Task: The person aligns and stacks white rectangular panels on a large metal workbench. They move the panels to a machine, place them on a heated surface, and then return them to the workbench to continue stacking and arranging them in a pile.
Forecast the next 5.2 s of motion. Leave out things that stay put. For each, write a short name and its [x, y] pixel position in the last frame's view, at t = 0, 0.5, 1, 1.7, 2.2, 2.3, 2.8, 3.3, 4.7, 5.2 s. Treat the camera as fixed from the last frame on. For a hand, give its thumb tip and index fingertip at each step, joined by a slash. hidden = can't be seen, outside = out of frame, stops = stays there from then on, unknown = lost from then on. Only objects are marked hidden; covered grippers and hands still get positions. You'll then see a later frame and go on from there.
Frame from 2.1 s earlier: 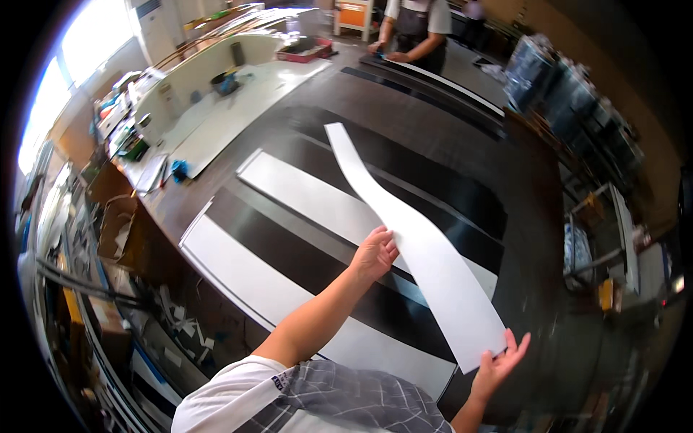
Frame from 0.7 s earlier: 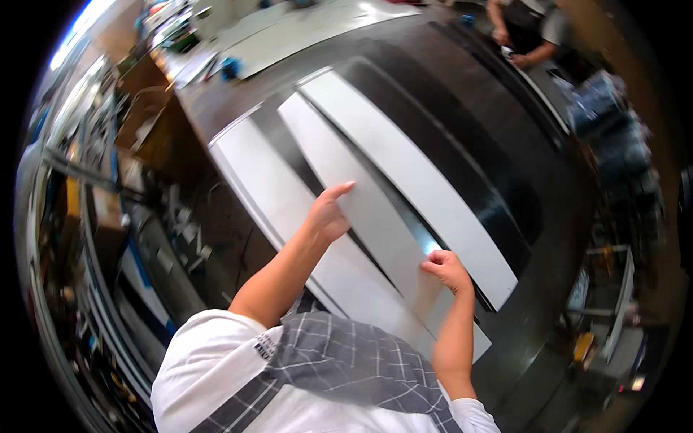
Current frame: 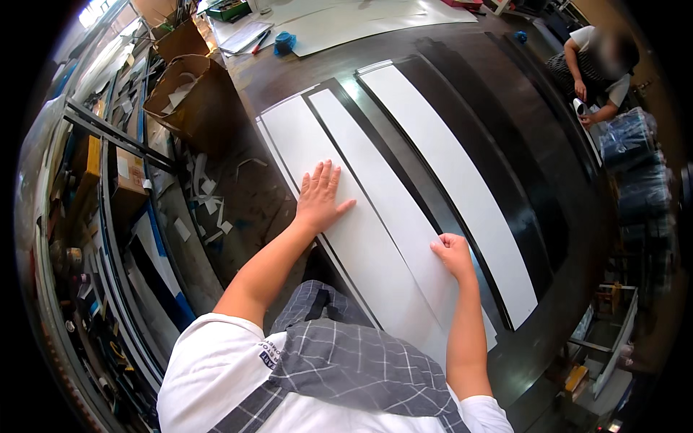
long white strip: [395, 206] [389, 195] [385, 192] [389, 192] [387, 194] [387, 194] [394, 212] [405, 231] [430, 264] [424, 257]
left hand: [351, 201]/[335, 166] [351, 202]/[336, 167] [345, 186]/[335, 157] [329, 152]/[333, 133] [330, 152]/[333, 133] [330, 153]/[333, 133] [326, 149]/[331, 133] [318, 145]/[323, 129] [407, 260]/[410, 237] [413, 263]/[422, 229]
right hand: [433, 246]/[435, 247] [428, 240]/[430, 242] [428, 240]/[429, 243] [428, 242]/[429, 244] [428, 241]/[431, 245] [428, 242]/[430, 245] [432, 252]/[437, 252] [455, 295]/[464, 298] [438, 293]/[469, 286] [471, 334]/[498, 335]

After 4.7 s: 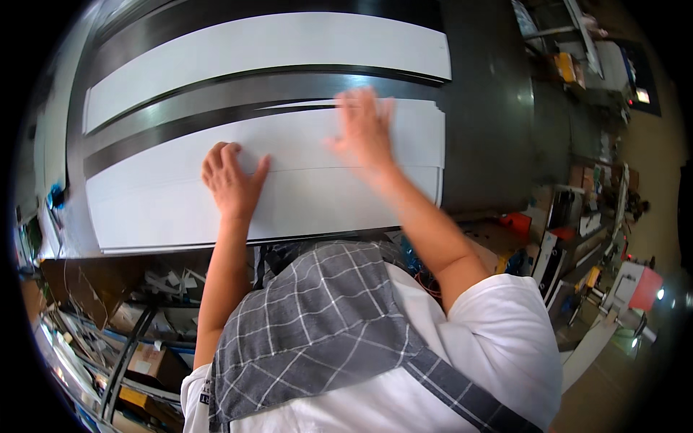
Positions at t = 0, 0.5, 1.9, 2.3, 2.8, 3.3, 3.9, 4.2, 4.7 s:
long white strip: [276, 141] [262, 145] [262, 145] [262, 145] [262, 145] hidden hidden hidden hidden
black and white panel: [276, 17] [276, 17] [273, 40] [261, 40] [258, 44] [248, 83] [222, 146] [219, 148] [225, 148]
left hand: [264, 159]/[238, 146] [272, 153]/[237, 128] [303, 87]/[281, 51] [295, 92]/[283, 58] [201, 99]/[195, 78] [166, 142]/[172, 131] [198, 220]/[199, 209] [197, 225]/[196, 216] [204, 231]/[200, 218]
right hand: [326, 142]/[344, 101] [410, 130]/[440, 102] [452, 51]/[453, 53] [448, 58]/[444, 57] [465, 75]/[456, 67] [445, 129]/[439, 124] [440, 169]/[437, 159] [439, 166]/[438, 150] [429, 160]/[437, 145]

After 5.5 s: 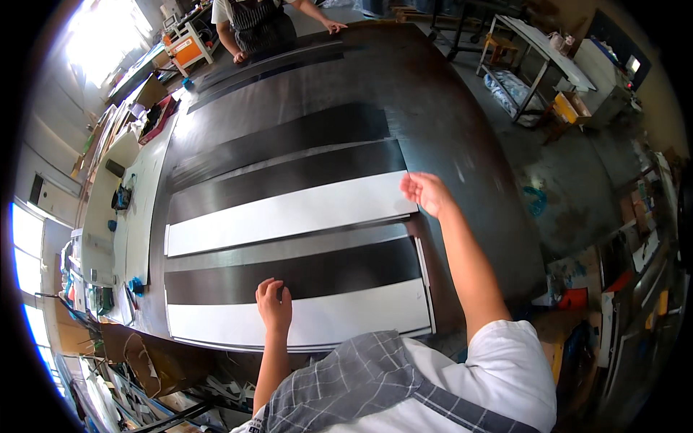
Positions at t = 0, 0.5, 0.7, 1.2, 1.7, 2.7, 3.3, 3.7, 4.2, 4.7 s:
long white strip with black back: [284, 139] [287, 140] [287, 141] [280, 144] [288, 243] [285, 273] [262, 270] [264, 271] stops
left hand: [284, 291]/[280, 285] [285, 294]/[283, 287] [284, 289]/[283, 283] [287, 251]/[290, 248] [252, 256]/[272, 240] [227, 309]/[211, 307] unknown
right hand: [410, 174]/[405, 179] [381, 119]/[379, 128] [381, 119]/[380, 126] [325, 173]/[322, 169] [413, 267]/[405, 238] [329, 268]/[335, 263] [296, 269]/[304, 259] [295, 269]/[302, 261] [291, 269]/[295, 266] [292, 271]/[296, 267]

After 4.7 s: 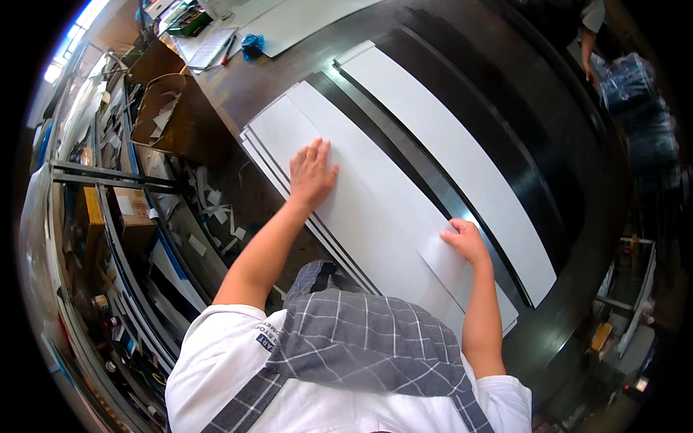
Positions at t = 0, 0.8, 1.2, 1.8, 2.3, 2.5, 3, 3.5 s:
long white strip with black back: [395, 189] [392, 202] [393, 206] [401, 216] [406, 227] [395, 223] stops
left hand: [335, 166]/[327, 142] [326, 151]/[329, 133] [321, 149]/[325, 131] [317, 147]/[322, 129] [310, 143]/[316, 126] [311, 141]/[316, 125] [364, 167]/[348, 130] [288, 116]/[265, 95]
right hand: [442, 236]/[444, 233] [441, 235]/[445, 232] [473, 275]/[481, 277] [472, 274]/[477, 274] [447, 283]/[480, 271] [481, 309]/[508, 308] [491, 323]/[515, 322] [483, 336]/[509, 332]

